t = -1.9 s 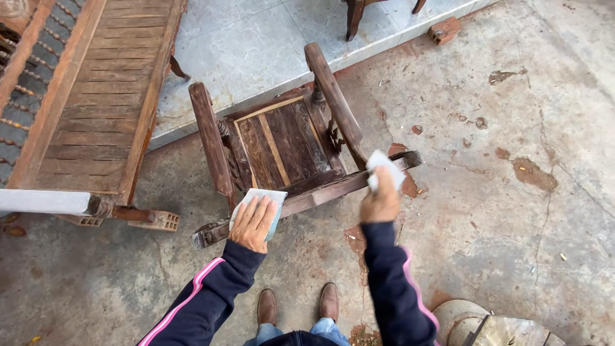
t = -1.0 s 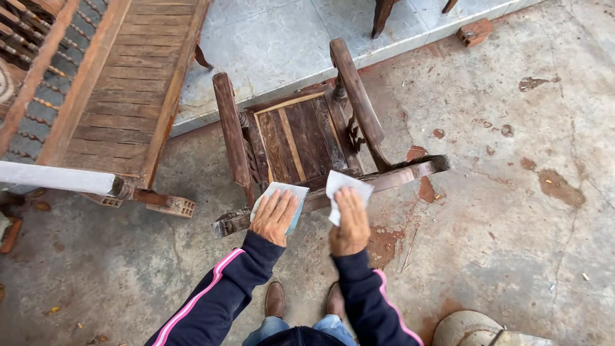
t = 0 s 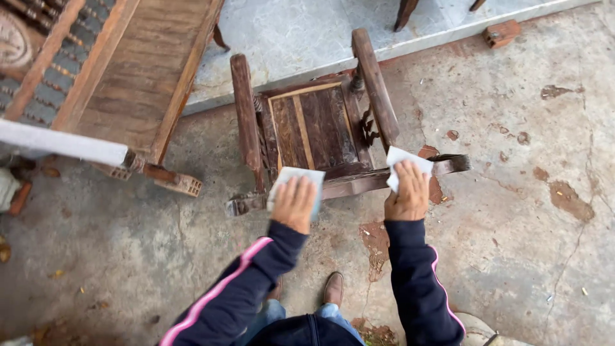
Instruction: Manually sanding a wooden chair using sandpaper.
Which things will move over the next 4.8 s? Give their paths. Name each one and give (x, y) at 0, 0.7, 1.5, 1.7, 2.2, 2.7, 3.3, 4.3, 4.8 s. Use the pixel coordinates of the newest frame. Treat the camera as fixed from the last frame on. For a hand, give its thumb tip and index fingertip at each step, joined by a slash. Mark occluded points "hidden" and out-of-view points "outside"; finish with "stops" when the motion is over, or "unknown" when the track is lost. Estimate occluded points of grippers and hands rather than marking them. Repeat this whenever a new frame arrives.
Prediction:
white sandpaper sheet with blue underside: (297, 189) (317, 184) (300, 188) (296, 192) (315, 187) stops
white-grey sandpaper sheet: (408, 168) (407, 162) (406, 161) (403, 164) (384, 179) (373, 188) (368, 181) (391, 168) (366, 180)
left hand: (311, 207)/(317, 186) (336, 197)/(330, 178) (316, 199)/(311, 183) (322, 200)/(316, 182) (333, 201)/(333, 181) stops
right hand: (399, 188)/(395, 167) (397, 180)/(398, 158) (397, 179)/(397, 159) (394, 179)/(395, 160) (379, 202)/(370, 179) (367, 201)/(362, 179) (363, 203)/(357, 180) (389, 185)/(387, 174) (360, 200)/(356, 180)

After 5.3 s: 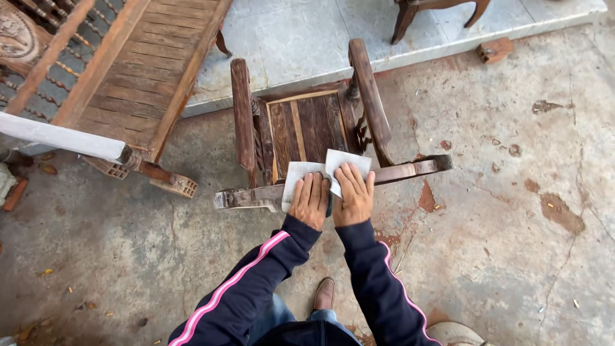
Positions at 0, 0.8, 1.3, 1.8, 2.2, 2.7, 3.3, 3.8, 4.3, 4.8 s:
white sandpaper sheet with blue underside: (307, 185) (307, 188) (305, 186) (292, 184) (291, 184) (292, 184) (291, 185) (290, 183) stops
white-grey sandpaper sheet: (347, 171) (404, 171) (383, 175) (415, 164) (414, 164) (395, 165) (372, 173) (409, 164) (416, 163) (396, 165)
left hand: (322, 201)/(323, 181) (320, 203)/(324, 184) (317, 201)/(321, 182) (295, 201)/(309, 182) stops
right hand: (341, 196)/(340, 177) (388, 191)/(391, 174) (388, 192)/(386, 175) (398, 180)/(405, 164) (398, 182)/(401, 167) (385, 182)/(384, 167) (379, 182)/(377, 169) (398, 177)/(396, 172) (401, 175)/(401, 171) (383, 184)/(385, 168)

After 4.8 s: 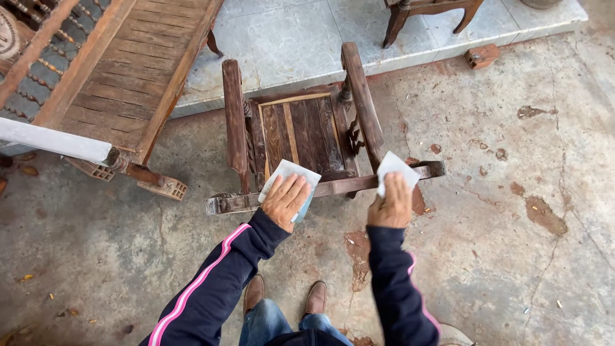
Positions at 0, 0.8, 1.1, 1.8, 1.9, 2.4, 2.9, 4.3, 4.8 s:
white sandpaper sheet with blue underside: (290, 187) (289, 186) (286, 187) (297, 191) (295, 190) (288, 193) (337, 185) (227, 199) (223, 195)
white-grey sandpaper sheet: (397, 174) (340, 187) (338, 179) (402, 161) (407, 158) (411, 151) (408, 148) (328, 177) (338, 185)
left hand: (294, 208)/(307, 187) (294, 206)/(306, 187) (292, 206)/(303, 188) (318, 201)/(314, 182) (313, 200)/(308, 177) (320, 200)/(306, 177) (350, 189)/(336, 172) (247, 203)/(237, 182) (241, 214)/(232, 184)
right hand: (384, 192)/(387, 176) (332, 206)/(333, 184) (328, 203)/(331, 180) (402, 179)/(398, 163) (406, 175)/(402, 161) (413, 165)/(409, 155) (410, 163)/(408, 152) (334, 199)/(313, 185) (331, 210)/(321, 186)

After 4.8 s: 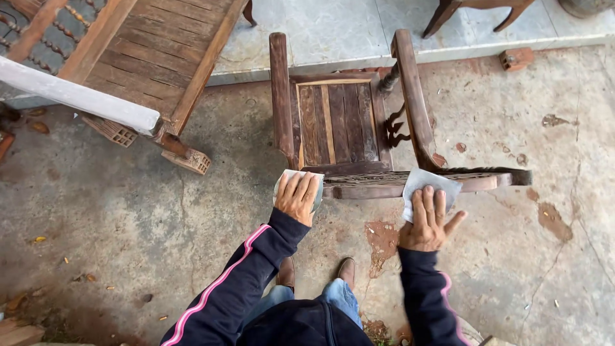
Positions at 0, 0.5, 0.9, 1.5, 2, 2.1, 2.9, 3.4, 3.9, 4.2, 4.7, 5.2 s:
white-grey sandpaper sheet: (430, 193) (404, 197) (408, 198) (404, 199) (373, 195) (407, 197) (337, 193) (343, 183) (344, 200) (374, 191) (344, 195) (342, 197)
left hand: (312, 209)/(315, 178) (310, 208)/(315, 180) (309, 207)/(314, 181) (307, 209)/(313, 181) (306, 207)/(311, 182) (306, 211)/(311, 181) (303, 199)/(303, 179) stops
right hand: (417, 216)/(411, 192) (405, 210)/(399, 192) (402, 216)/(401, 195) (407, 208)/(401, 194) (380, 214)/(370, 194) (387, 212)/(385, 192) (328, 215)/(328, 193) (337, 203)/(335, 181) (345, 218)/(336, 195) (363, 210)/(358, 189) (350, 209)/(346, 192) (347, 207)/(341, 191)

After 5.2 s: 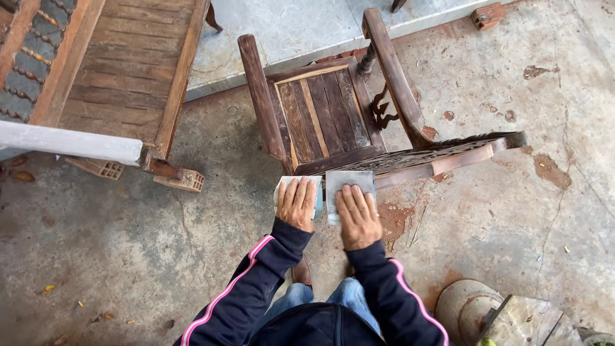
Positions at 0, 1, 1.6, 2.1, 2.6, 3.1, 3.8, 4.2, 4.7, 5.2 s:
white sandpaper sheet with blue underside: (299, 195) (295, 198) (294, 194) (296, 197) (308, 192) (370, 184) stops
white-grey sandpaper sheet: (350, 194) (399, 185) (340, 191) (400, 179) (476, 163) (484, 152) (453, 163) (438, 166) (455, 161) (483, 144)
left hand: (308, 203)/(311, 182) (305, 204)/(308, 183) (304, 204)/(308, 183) (304, 205)/(308, 185) (308, 205)/(311, 181) (379, 190)/(386, 169) (377, 190)/(386, 167) stops
right hand: (357, 204)/(348, 188) (384, 204)/(382, 185) (349, 205)/(338, 190) (398, 192)/(392, 179) (463, 179)/(459, 165) (468, 171)/(470, 156) (458, 174)/(453, 158) (447, 178)/(442, 162) (460, 179)/(459, 159) (471, 161)/(473, 148)

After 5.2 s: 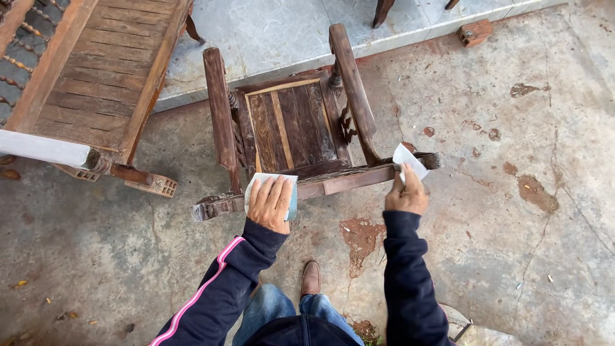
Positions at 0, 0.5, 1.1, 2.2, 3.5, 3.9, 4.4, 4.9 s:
white-grey sandpaper sheet: (409, 162) (394, 168) (381, 176) (336, 182) (354, 187) (345, 187) (347, 180) (344, 180)
right hand: (396, 180)/(399, 167) (382, 184)/(384, 169) (378, 191)/(380, 176) (336, 204)/(333, 184) (365, 204)/(356, 182) (347, 204)/(343, 184) (341, 206)/(336, 186) (338, 207)/(333, 186)

